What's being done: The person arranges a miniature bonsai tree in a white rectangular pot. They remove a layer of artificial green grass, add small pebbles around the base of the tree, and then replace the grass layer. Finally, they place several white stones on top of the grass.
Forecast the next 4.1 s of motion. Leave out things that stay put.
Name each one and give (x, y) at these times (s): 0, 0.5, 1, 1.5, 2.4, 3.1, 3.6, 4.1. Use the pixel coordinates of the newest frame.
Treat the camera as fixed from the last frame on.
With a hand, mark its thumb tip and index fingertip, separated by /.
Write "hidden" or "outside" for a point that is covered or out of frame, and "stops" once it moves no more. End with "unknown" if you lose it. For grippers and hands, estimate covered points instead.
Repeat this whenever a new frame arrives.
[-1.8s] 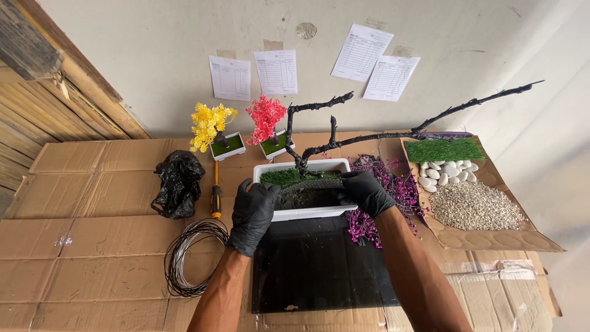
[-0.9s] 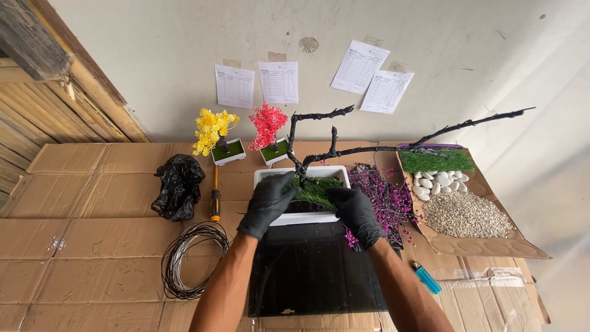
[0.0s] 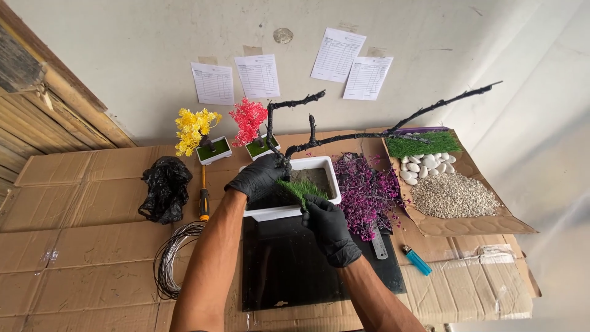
artificial grass mat: (293, 194) (281, 196) (288, 247) (292, 267) (291, 259) stops
left hand: (296, 170)/(285, 163) (299, 170)/(284, 166) (290, 170)/(289, 167) (291, 175)/(289, 171) (291, 175)/(291, 168) (441, 193)/(447, 176) (460, 170)/(449, 169) (458, 168)/(452, 167)
right hand: (307, 203)/(305, 198) (296, 210)/(293, 207) (317, 265)/(311, 261) (333, 281)/(312, 262) (348, 279)/(346, 260) (501, 166)/(488, 172) (468, 170)/(458, 180) (456, 173)/(449, 179)

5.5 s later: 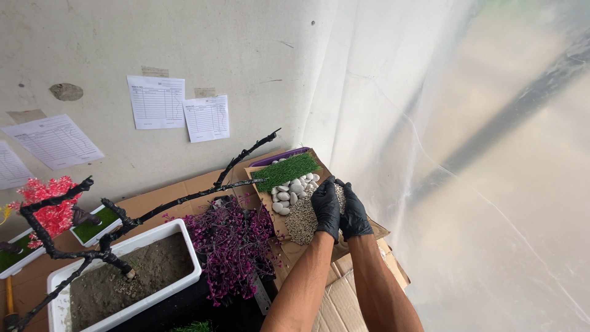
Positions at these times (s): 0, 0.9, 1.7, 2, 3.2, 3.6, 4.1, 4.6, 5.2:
handful of small pebbles: (338, 196) (295, 208) (138, 286) (138, 282) (139, 272) (131, 277) stops
left hand: (332, 179)/(334, 175) (284, 192)/(294, 192) (110, 279)/(116, 267) (119, 274)/(126, 257) (97, 278)/(108, 263) (60, 291)/(92, 271) (49, 303)/(74, 268) (46, 310)/(64, 276) (47, 292)/(77, 264)
right hand: (329, 176)/(332, 177) (290, 196)/(285, 198) (150, 246)/(148, 251) (150, 238)/(145, 246) (169, 238)/(146, 249) (172, 237)/(146, 247) (177, 237)/(145, 246) (183, 237)/(148, 244) (184, 226)/(158, 237)

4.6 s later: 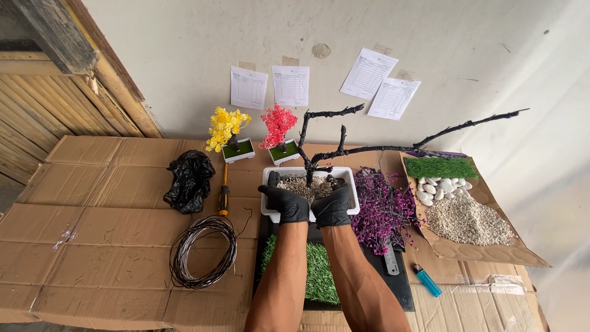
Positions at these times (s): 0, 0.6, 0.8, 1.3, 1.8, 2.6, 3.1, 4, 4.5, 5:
left hand: (263, 184)/(270, 170) (257, 176)/(269, 168) (263, 173)/(266, 164) (312, 189)/(308, 180) (299, 184)/(296, 185) (304, 187)/(294, 180) (337, 207)/(335, 207) (446, 204)/(438, 192) (444, 189)/(445, 192) (458, 191)/(465, 192)
right hand: (346, 179)/(320, 173) (352, 170)/(329, 171) (349, 160)/(328, 163) (307, 187)/(310, 179) (313, 189)/(314, 183) (309, 189)/(310, 181) (369, 202)/(368, 194) (479, 193)/(478, 193) (487, 186)/(472, 190) (501, 191)/(474, 190)

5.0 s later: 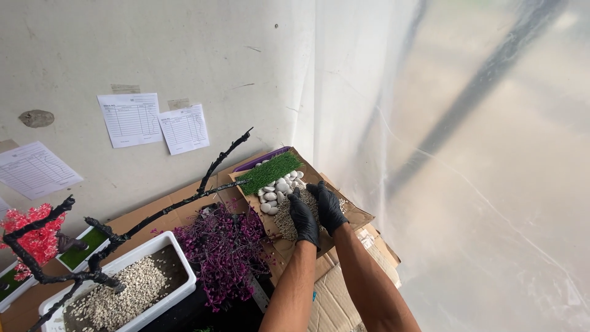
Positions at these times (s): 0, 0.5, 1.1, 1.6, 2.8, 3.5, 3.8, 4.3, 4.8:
handful of small pebbles: (310, 203) (316, 193) (320, 191) (311, 201) (100, 295) (85, 304) (80, 306) (59, 330) (59, 330)
left hand: (293, 191)/(301, 187) (298, 184)/(307, 181) (304, 174)/(316, 172) (293, 183)/(306, 180) (44, 327)/(44, 306) outside/(45, 297) (7, 320)/(50, 286) outside/(29, 289) outside/(16, 292)
right hand: (319, 178)/(304, 184) (330, 181)/(318, 179) (315, 168)/(317, 173) (325, 182)/(311, 179) (134, 265)/(130, 264) (128, 271)/(123, 275) (103, 281)/(86, 292) (51, 303)/(66, 308) (38, 322)/(41, 307)

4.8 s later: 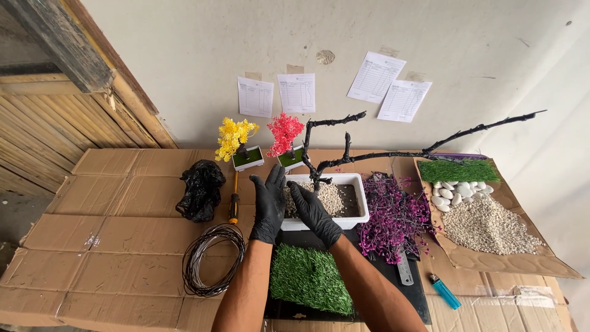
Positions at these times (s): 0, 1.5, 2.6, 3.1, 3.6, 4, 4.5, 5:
handful of small pebbles: hidden hidden hidden hidden (486, 210) (490, 210) (498, 213) (518, 215)
left hand: (251, 175)/(273, 164) (298, 208)/(306, 192) (459, 222)/(462, 212) (463, 215)/(457, 200) (477, 203)/(465, 197) (477, 202)/(472, 197) (492, 194)/(501, 191) (481, 195)/(485, 190)
right hand: (290, 187)/(285, 180) (327, 208)/(311, 200) (507, 194)/(503, 196) (508, 197)/(494, 203) (504, 189)/(485, 196) (517, 189)/(494, 189) (530, 205)/(510, 199) (538, 205)/(523, 199)

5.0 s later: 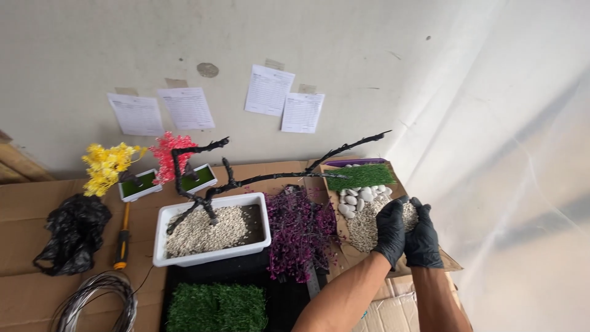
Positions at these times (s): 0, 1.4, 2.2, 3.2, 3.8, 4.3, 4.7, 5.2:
handful of small pebbles: (408, 215) (244, 214) (246, 219) (240, 227) hidden hidden hidden hidden
left hand: (375, 201)/(379, 195) (224, 208)/(239, 198) (222, 205)/(239, 194) (232, 217)/(229, 203) (175, 227)/(175, 212) (204, 228)/(202, 211) (211, 227)/(202, 216) (200, 219)/(197, 215)
right hand: (426, 202)/(415, 197) (261, 193)/(246, 194) (272, 193)/(256, 188) (254, 201)/(251, 193) (246, 213)/(237, 202) (241, 237)/(237, 221) (228, 220)/(230, 210) (222, 210)/(223, 206)

